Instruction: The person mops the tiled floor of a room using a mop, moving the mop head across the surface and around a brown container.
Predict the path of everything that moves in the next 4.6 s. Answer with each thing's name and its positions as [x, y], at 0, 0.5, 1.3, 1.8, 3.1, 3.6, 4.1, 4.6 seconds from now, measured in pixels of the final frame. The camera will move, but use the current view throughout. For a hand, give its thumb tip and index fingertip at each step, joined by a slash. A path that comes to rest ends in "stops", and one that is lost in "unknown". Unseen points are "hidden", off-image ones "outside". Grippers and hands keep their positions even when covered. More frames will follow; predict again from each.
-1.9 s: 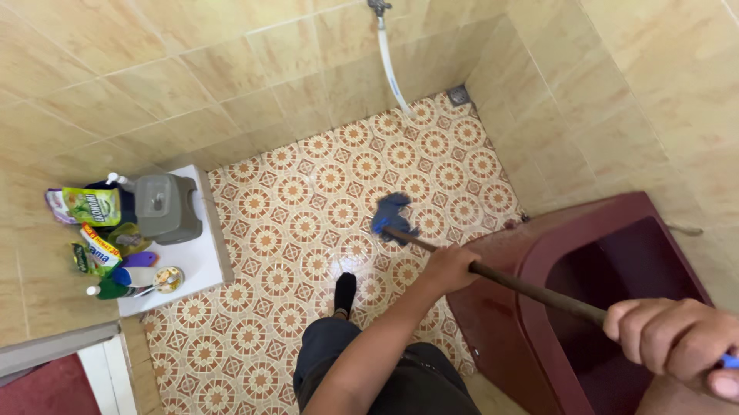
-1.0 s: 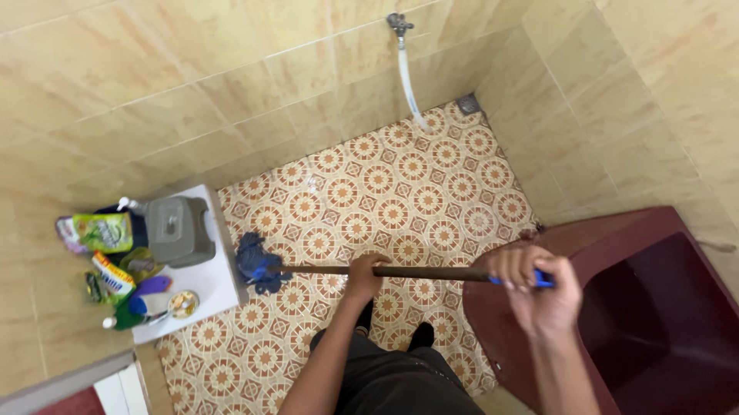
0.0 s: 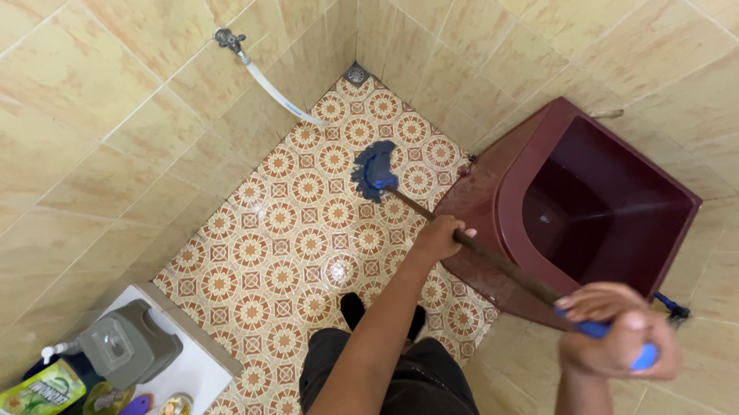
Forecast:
blue mop with brown handle: [464, 239] [433, 239] [372, 258] [484, 238] [373, 216] [425, 201] [470, 175] [492, 184]
left hand: [471, 235]/[457, 238] [434, 241]/[431, 246] [361, 259]/[364, 252] [473, 229]/[468, 230] [363, 230]/[359, 221] [423, 208]/[425, 201] [470, 187]/[460, 185] [486, 202]/[466, 201]
right hand: [639, 312]/[606, 320] [650, 220]/[623, 234] [497, 217]/[495, 247] [614, 286]/[596, 312] [496, 215]/[480, 225] [546, 216]/[536, 238] [479, 199]/[473, 223] [609, 225]/[571, 248]

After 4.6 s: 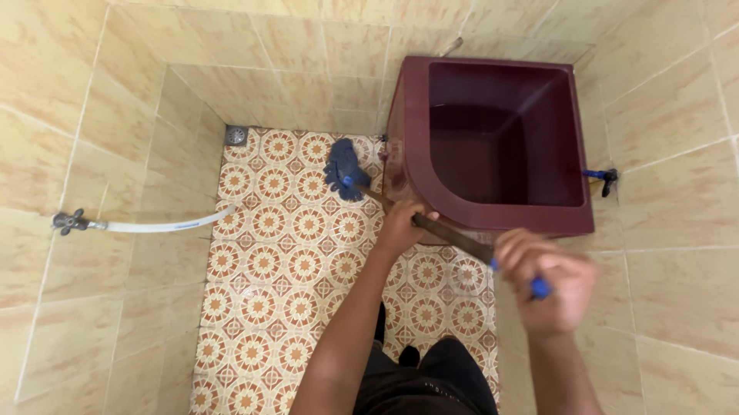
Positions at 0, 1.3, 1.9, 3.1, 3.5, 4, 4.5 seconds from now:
blue mop with brown handle: [427, 224] [419, 235] [416, 217] [356, 276] [394, 233] [411, 205] [373, 247]
left hand: [435, 219]/[417, 228] [424, 222]/[426, 218] [423, 212]/[408, 218] [355, 262]/[361, 255] [394, 221]/[400, 212] [422, 198]/[403, 207] [379, 247]/[373, 239]
right hand: [550, 262]/[530, 291] [568, 274]/[556, 297] [502, 279]/[505, 298] [488, 255]/[490, 287] [490, 279]/[487, 309] [502, 260]/[510, 290] [500, 203]/[499, 249]

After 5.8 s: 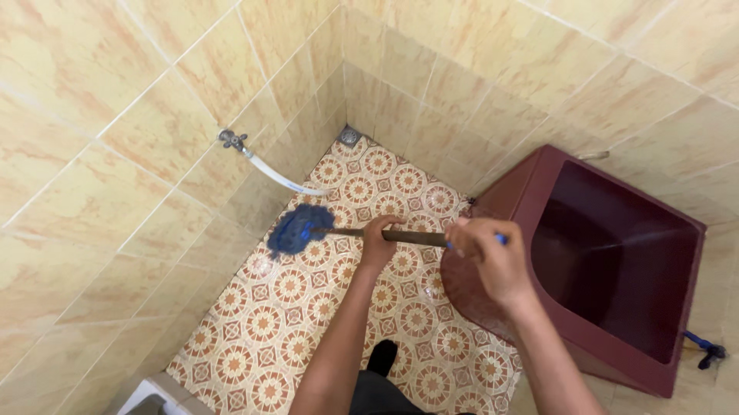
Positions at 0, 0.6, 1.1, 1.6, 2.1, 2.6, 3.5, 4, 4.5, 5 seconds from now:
blue mop with brown handle: [394, 235] [376, 215] [358, 235] [358, 244] [455, 232] [456, 204] [464, 248] [365, 264] [370, 285] [443, 269]
left hand: [399, 222]/[401, 221] [386, 216]/[380, 210] [370, 233]/[366, 234] [371, 242]/[367, 246] [463, 233]/[463, 234] [480, 223]/[475, 222] [474, 251]/[467, 256] [374, 266]/[370, 266] [372, 283]/[373, 280] [451, 260]/[448, 263]
right hand: [465, 221]/[471, 254] [401, 187]/[407, 218] [421, 123]/[417, 153] [416, 150]/[422, 177] [559, 151]/[567, 193] [484, 213]/[488, 229] [617, 198]/[598, 235] [459, 202]/[450, 229] [463, 231]/[460, 259] [567, 250]/[552, 292]

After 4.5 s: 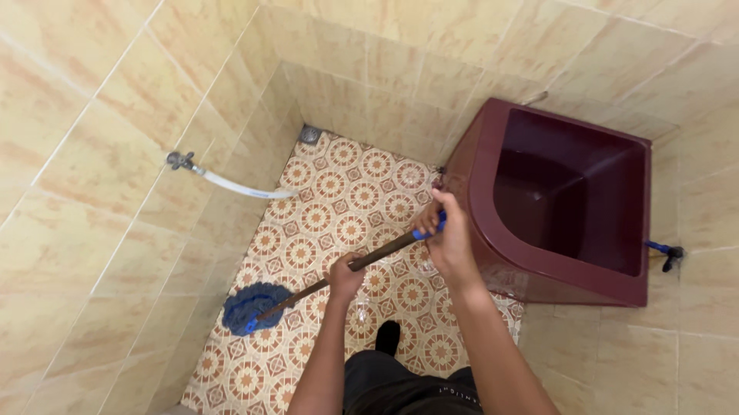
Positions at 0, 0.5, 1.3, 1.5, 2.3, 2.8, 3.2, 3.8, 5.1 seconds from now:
blue mop with brown handle: [360, 263] [425, 231] [459, 211] [467, 221] [367, 255] [426, 231] [461, 206] [475, 200] [471, 194]
left hand: [364, 262]/[364, 258] [434, 223]/[432, 226] [471, 210]/[451, 223] [470, 225]/[457, 236] [368, 258]/[365, 254] [420, 239]/[430, 226] [459, 200]/[463, 199] [475, 206]/[464, 208] [469, 197]/[474, 189]
right hand: [437, 190]/[440, 218] [534, 185]/[527, 228] [563, 195]/[529, 233] [621, 188]/[581, 222] [456, 195]/[450, 215] [541, 193]/[544, 220] [517, 224]/[514, 246] [609, 151]/[576, 194] [555, 91]/[559, 136]

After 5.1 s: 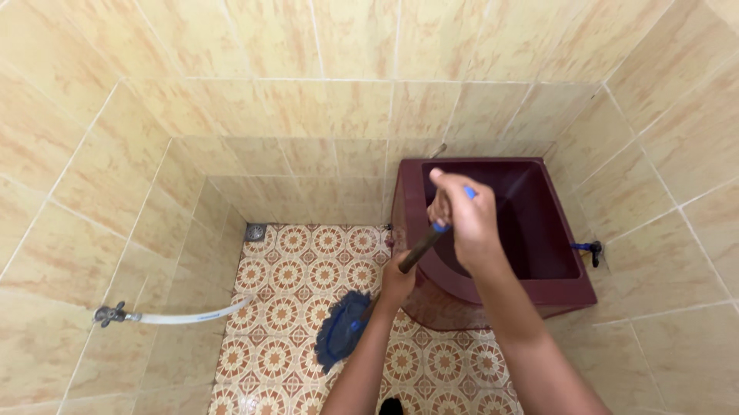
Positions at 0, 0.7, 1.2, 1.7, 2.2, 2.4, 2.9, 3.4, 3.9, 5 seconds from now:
blue mop with brown handle: [408, 263] [402, 251] [379, 298] [377, 290] [410, 261] [399, 249] [420, 249] [386, 304] [380, 306] [400, 265]
left hand: [414, 261]/[416, 252] [414, 250]/[405, 255] [397, 298]/[387, 302] [363, 273]/[380, 299] [396, 245]/[403, 266] [392, 238]/[394, 248] [403, 241]/[413, 251] [373, 290]/[384, 313] [367, 294]/[380, 307] [387, 258]/[397, 268]
right hand: [436, 173]/[451, 207] [440, 176]/[440, 216] [434, 175]/[435, 211] [405, 192]/[415, 223] [449, 192]/[461, 228] [423, 223]/[433, 256] [479, 192]/[474, 230] [437, 201]/[440, 236] [422, 225]/[439, 260] [469, 204]/[466, 239]

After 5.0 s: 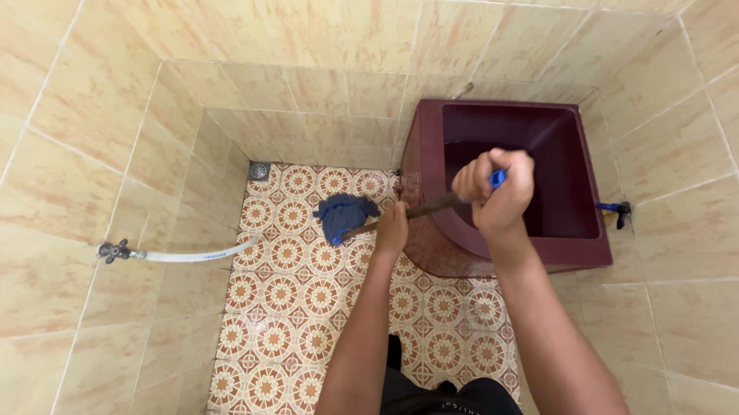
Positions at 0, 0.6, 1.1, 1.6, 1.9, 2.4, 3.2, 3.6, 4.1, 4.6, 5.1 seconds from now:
blue mop with brown handle: [413, 212] [359, 275] [378, 266] [379, 223] [377, 220] [373, 237] [348, 290] [373, 255] [369, 257] [360, 272] [285, 346]
left hand: [398, 204]/[407, 214] [343, 267]/[360, 287] [360, 250]/[375, 260] [360, 204]/[376, 216] [359, 207]/[372, 214] [357, 228]/[368, 247] [335, 276]/[348, 293] [360, 236]/[374, 246] [360, 236]/[365, 251] [350, 255]/[358, 270] [272, 335]/[293, 346]
right hand: [503, 149]/[495, 189] [407, 173]/[412, 201] [434, 185]/[454, 219] [398, 233]/[405, 253] [401, 233]/[409, 255] [442, 156]/[435, 195] [389, 203]/[410, 232] [416, 231]/[432, 270] [436, 266]/[428, 270] [469, 202]/[466, 242] [310, 262]/[316, 288]

